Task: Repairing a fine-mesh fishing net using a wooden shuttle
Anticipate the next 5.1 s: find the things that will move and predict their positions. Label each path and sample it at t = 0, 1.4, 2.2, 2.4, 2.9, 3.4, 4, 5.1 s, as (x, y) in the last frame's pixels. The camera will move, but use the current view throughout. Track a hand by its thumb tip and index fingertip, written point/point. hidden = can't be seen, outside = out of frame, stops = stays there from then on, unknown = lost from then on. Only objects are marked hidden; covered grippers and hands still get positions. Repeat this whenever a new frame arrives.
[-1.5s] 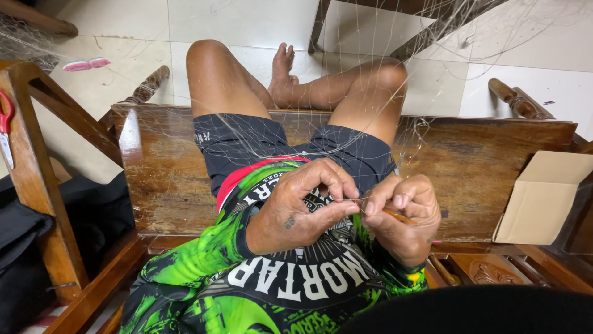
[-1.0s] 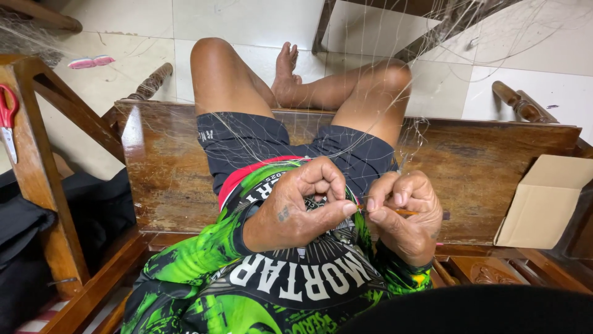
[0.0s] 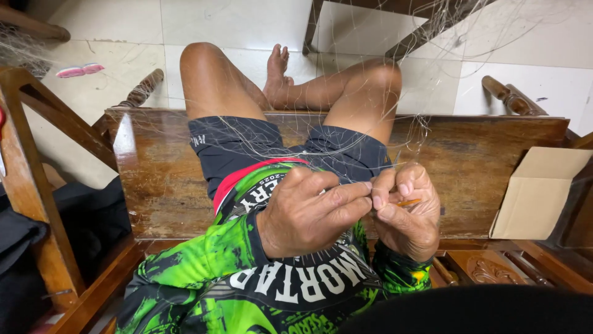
wooden netting shuttle: (404, 203) (399, 205) (405, 206) (406, 202) (401, 194) (392, 193) (375, 199) (371, 199)
fine-mesh fishing net: (341, 139) (342, 139) (343, 138) (344, 139) (340, 139) (331, 134) (325, 138) (321, 139)
left hand: (355, 208)/(371, 199) (361, 217)/(362, 215) (356, 203)/(369, 199) (359, 202)/(367, 201) (351, 205)/(367, 201) (348, 193)/(353, 192) (361, 204)/(358, 207) (355, 202)/(351, 210)
right hand: (382, 209)/(406, 195) (375, 204)/(406, 198) (384, 204)/(402, 203) (387, 204)/(401, 204) (389, 201)/(396, 195) (387, 201)/(392, 198) (386, 206)/(389, 203) (385, 211)/(387, 208)

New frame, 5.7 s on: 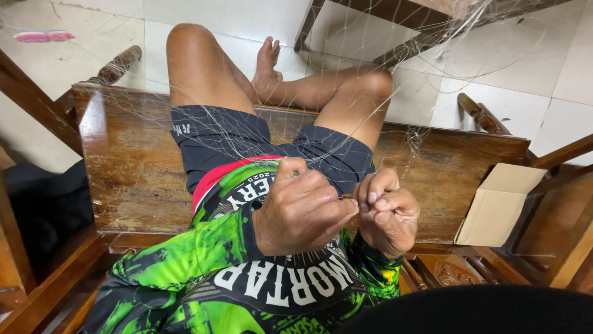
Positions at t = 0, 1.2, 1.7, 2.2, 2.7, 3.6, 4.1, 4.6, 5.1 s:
wooden netting shuttle: (369, 199) (372, 204) (373, 199) (385, 202) (392, 204) (395, 207) (397, 202) (374, 184) hidden
fine-mesh fishing net: (329, 137) (330, 139) (332, 137) (334, 138) (336, 137) (333, 139) (333, 137) (334, 133) (343, 127)
left hand: (356, 207)/(351, 209) (357, 213)/(355, 213) (358, 211)/(354, 211) (351, 210)/(356, 210) (350, 206)/(359, 207) (347, 209)/(350, 213) (359, 202)/(360, 206) (329, 176)/(331, 170) (344, 191)/(349, 190)
right hand: (378, 216)/(379, 212) (376, 217)/(378, 213) (380, 212)/(381, 203) (371, 206)/(395, 196) (370, 196)/(396, 197) (386, 201)/(412, 201) (376, 193)/(400, 198) (413, 174)/(411, 176) (341, 228)/(362, 196)

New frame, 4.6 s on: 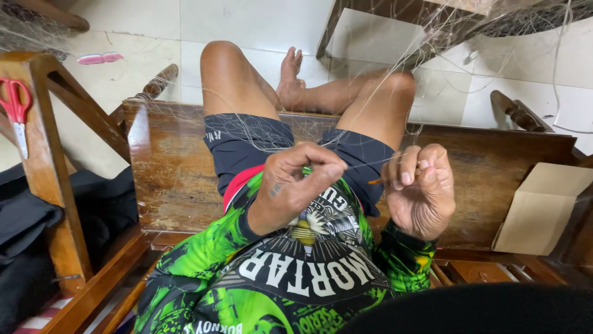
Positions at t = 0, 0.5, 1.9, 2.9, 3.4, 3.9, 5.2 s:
wooden netting shuttle: (389, 180) hidden (403, 225) (383, 218) (382, 214) (371, 213) (335, 188)
fine-mesh fishing net: (347, 130) (355, 123) (353, 129) (332, 132) (324, 130) (313, 129) (290, 130)
left hand: (342, 170)/(344, 165) (355, 183)/(361, 182) (361, 199)/(365, 200) (334, 197)/(336, 199) (327, 200)/(338, 199) (319, 196)/(328, 188) (298, 188)/(298, 191)
right hand: (428, 168)/(428, 171) (356, 222)/(377, 191) (384, 205)/(379, 201) (364, 200)/(367, 201) (366, 196)/(370, 197) (353, 199)/(359, 199) (325, 194)/(319, 178)

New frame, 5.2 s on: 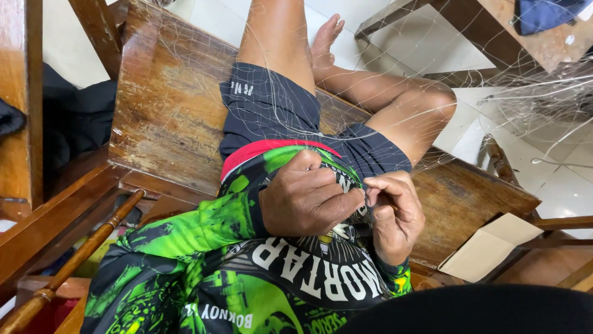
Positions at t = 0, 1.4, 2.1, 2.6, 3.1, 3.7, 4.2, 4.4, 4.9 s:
wooden netting shuttle: (389, 200) (396, 196) (412, 191) (415, 203) (394, 197) (386, 192) (389, 189) (401, 196) (381, 217)
left hand: (360, 193)/(358, 196) (354, 184)/(368, 187) (351, 191)/(361, 197) (347, 186)/(358, 192) (345, 187)/(354, 195) (350, 187)/(357, 193) (350, 189)/(359, 192) stops
right hand: (383, 206)/(368, 183) (377, 195)/(370, 173) (393, 185)/(385, 179) (395, 188)/(392, 186) (425, 211)/(419, 211) (393, 209)/(386, 203) (409, 208)/(402, 203) (424, 212)/(427, 177) (381, 216)/(353, 203)

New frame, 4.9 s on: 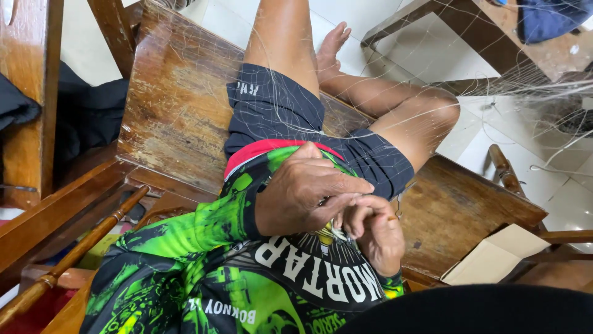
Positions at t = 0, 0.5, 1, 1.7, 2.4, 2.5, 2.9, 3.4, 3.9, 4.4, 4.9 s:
wooden netting shuttle: (382, 217) (385, 202) (417, 216) (393, 238) (445, 239) (429, 243) (392, 246) (433, 240) (391, 251) (408, 261) (403, 258)
left hand: (353, 189)/(364, 193) (364, 190)/(371, 187) (377, 205)/(383, 203) (366, 199)/(355, 214) (367, 196)/(363, 205) (360, 191)/(359, 206) (357, 187)/(346, 207) (353, 191)/(366, 205) (358, 199)/(357, 209) (364, 206)/(370, 208) (364, 209)/(368, 209)
right hand: (382, 216)/(355, 203) (388, 200)/(384, 192) (461, 230)/(460, 220) (378, 220)/(375, 216) (418, 222)/(424, 213) (393, 240)/(419, 207) (365, 213)/(372, 211) (413, 218)/(410, 217) (364, 223)/(375, 206) (385, 231)/(386, 227) (370, 227)/(378, 216)

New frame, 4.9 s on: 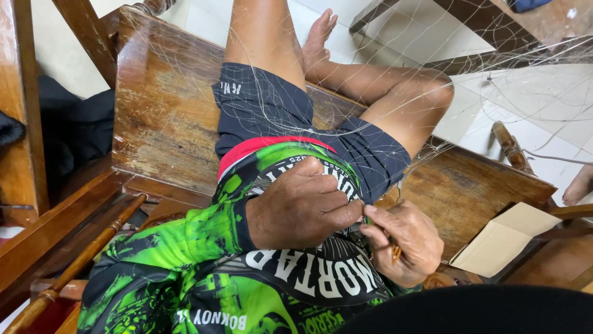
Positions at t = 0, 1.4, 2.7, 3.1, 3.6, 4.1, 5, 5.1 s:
wooden netting shuttle: (396, 250) (405, 223) (407, 215) (398, 236) (380, 248) (394, 242) (408, 243) (406, 230)
left hand: (351, 204)/(357, 203) (356, 214)/(346, 218) (363, 192)/(364, 198) (357, 207)/(356, 209) (363, 221)/(356, 212) (351, 207)/(356, 210) (345, 208)/(347, 209) (344, 208)/(345, 211)
right hand: (361, 221)/(368, 210) (377, 217)/(374, 220) (376, 210)/(372, 214) (372, 217)/(365, 213) (367, 216)/(366, 213) (374, 218)/(372, 213) (390, 216)/(391, 208) (387, 203)/(389, 194)

